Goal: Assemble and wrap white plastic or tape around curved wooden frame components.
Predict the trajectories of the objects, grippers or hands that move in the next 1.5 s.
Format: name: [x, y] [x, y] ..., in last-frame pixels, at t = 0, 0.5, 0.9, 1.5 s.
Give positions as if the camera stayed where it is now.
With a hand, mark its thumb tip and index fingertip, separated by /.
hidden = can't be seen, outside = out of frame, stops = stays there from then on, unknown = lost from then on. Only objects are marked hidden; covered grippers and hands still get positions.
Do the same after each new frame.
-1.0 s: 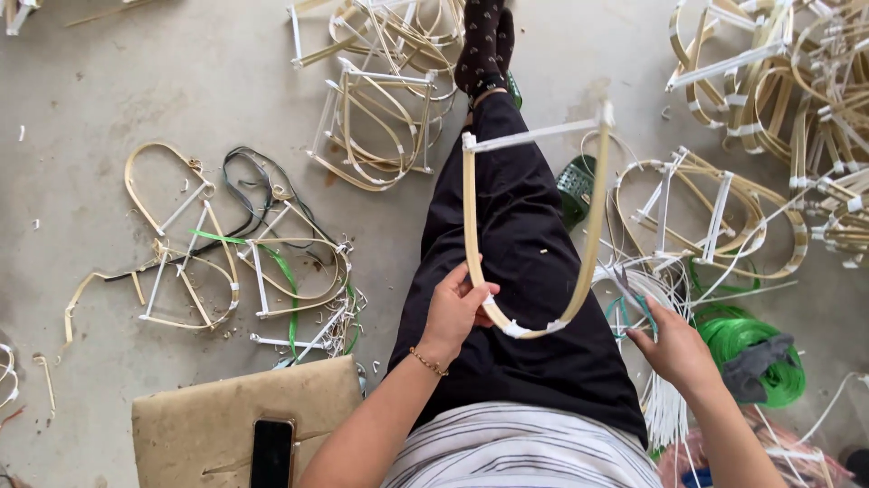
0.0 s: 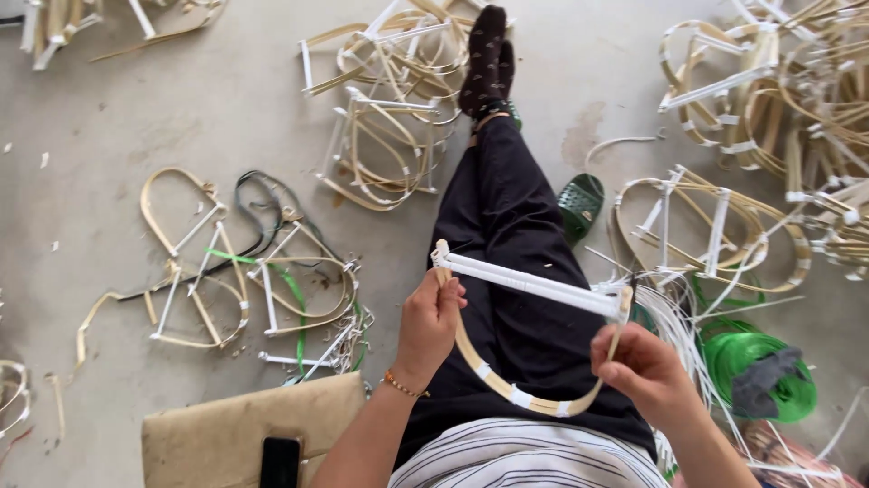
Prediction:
U-shaped wooden frame with white crossbar: [532, 332] [509, 307] [457, 170] [409, 126]
left hand: [455, 279]/[456, 277] [428, 277]/[435, 277] [356, 342]/[380, 343] [388, 338]/[376, 330]
right hand: [608, 369]/[600, 350] [575, 354]/[566, 322] [488, 217]/[483, 202] [561, 307]/[549, 302]

